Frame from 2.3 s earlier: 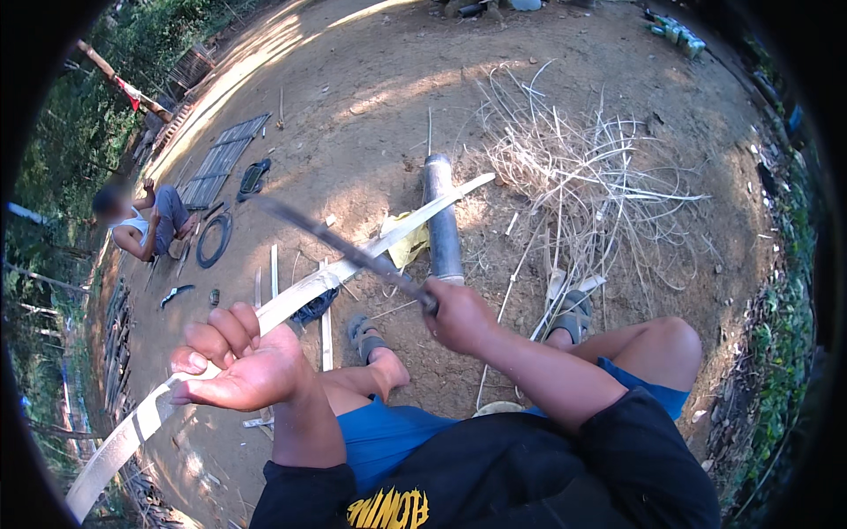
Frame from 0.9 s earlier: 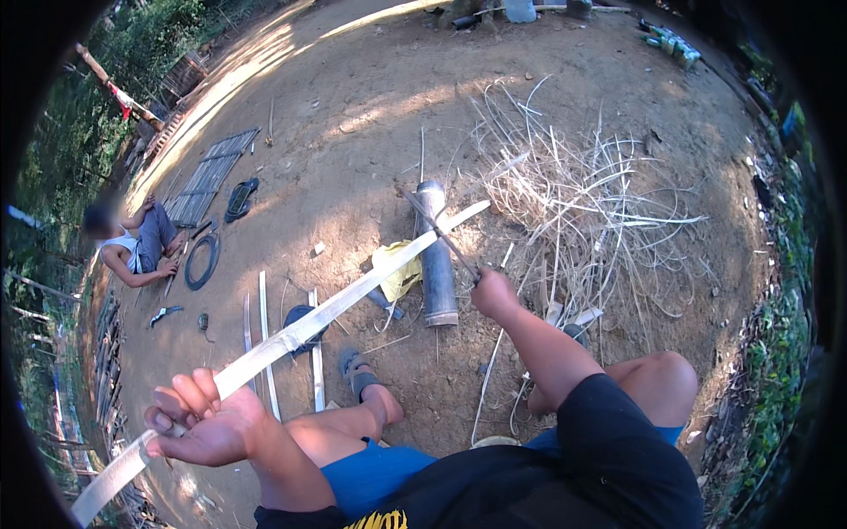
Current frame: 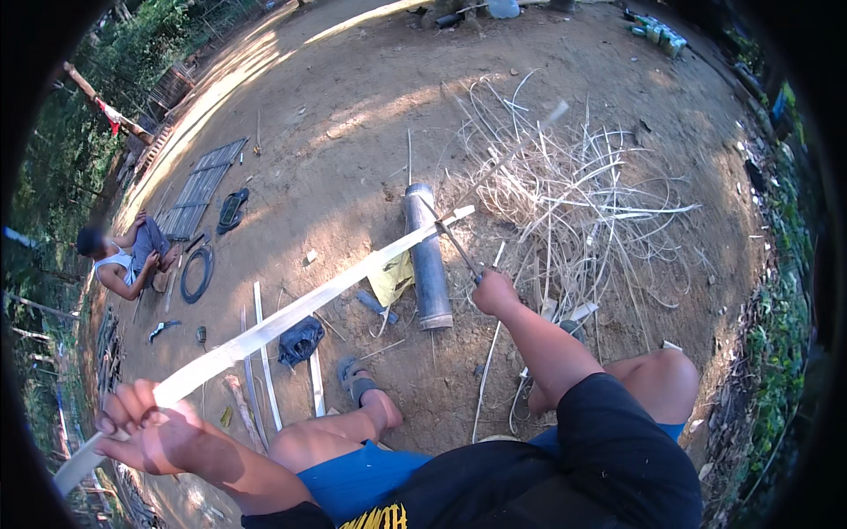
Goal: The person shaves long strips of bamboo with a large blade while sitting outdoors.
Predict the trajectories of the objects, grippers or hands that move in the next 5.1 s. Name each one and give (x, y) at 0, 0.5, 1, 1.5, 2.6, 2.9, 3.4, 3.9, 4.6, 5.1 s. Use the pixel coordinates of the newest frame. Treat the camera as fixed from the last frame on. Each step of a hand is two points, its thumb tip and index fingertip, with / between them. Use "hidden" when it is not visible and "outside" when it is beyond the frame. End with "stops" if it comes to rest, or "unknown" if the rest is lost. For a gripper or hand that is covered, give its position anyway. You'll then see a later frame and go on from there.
long pale bamboo strip: (271, 327) (257, 323) (282, 339) (288, 310) (304, 273) (305, 275) (308, 272) (283, 296) (155, 440) (228, 480)
machete with dark blade: (453, 239) (311, 308) (381, 286) (374, 280) (477, 263) (417, 260) (490, 271) (508, 279) (469, 264) (379, 281)
left hand: (94, 444)/(113, 426) (46, 402)/(68, 392) unknown
right hand: (482, 290)/(483, 282) (390, 364)/(387, 346) (431, 338)/(427, 323) (442, 319)/(436, 308) (497, 305)/(497, 301) (466, 307)/(464, 299) (499, 308)/(503, 307) (493, 302)/(496, 304) (460, 320)/(465, 323) (427, 380)/(436, 360)

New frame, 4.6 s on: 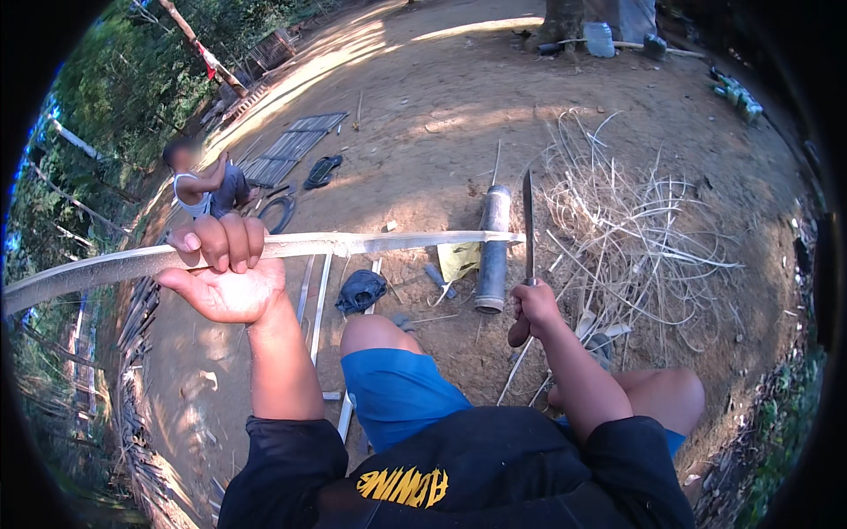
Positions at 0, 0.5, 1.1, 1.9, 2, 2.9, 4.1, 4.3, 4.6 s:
long pale bamboo strip: (278, 246) (323, 296) (354, 333) (355, 334) (355, 335) (358, 307) (370, 265) (374, 262) (377, 260)
machete with dark blade: (529, 245) (464, 226) (394, 273) (405, 300) (391, 303) (465, 267) (427, 259) (526, 266) (450, 250)
left hand: (155, 286)/(192, 243) (206, 351)/(254, 312) (232, 414)/(283, 375) (230, 413)/(284, 373) (233, 416)/(288, 375) (203, 376)/(257, 343) (140, 303)/(193, 287) (136, 291)/(191, 277) (127, 279)/(182, 266)
right hand: (512, 289)/(516, 292) (480, 312)/(490, 301) (457, 354)/(459, 338) (476, 363)/(478, 347) (479, 363)/(480, 347) (508, 326)/(508, 316) (490, 312)/(488, 301) (532, 301)/(530, 295) (512, 295)/(506, 285)

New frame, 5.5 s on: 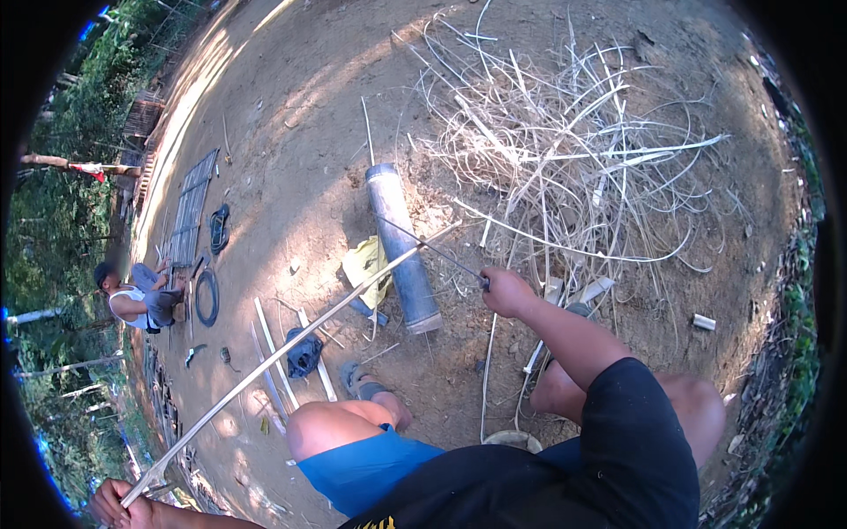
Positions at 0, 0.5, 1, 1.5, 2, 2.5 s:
long pale bamboo strip: (278, 354) (271, 396) (237, 495) (231, 519) outside outside
machete with dark blade: (437, 251) (506, 260) (479, 309) (254, 445) (284, 440) (312, 424)
right hand: (493, 293)/(493, 282) (503, 300)/(504, 302) (474, 349)/(480, 350) (363, 469)/(356, 455) (375, 473)/(375, 461) (397, 470)/(392, 455)

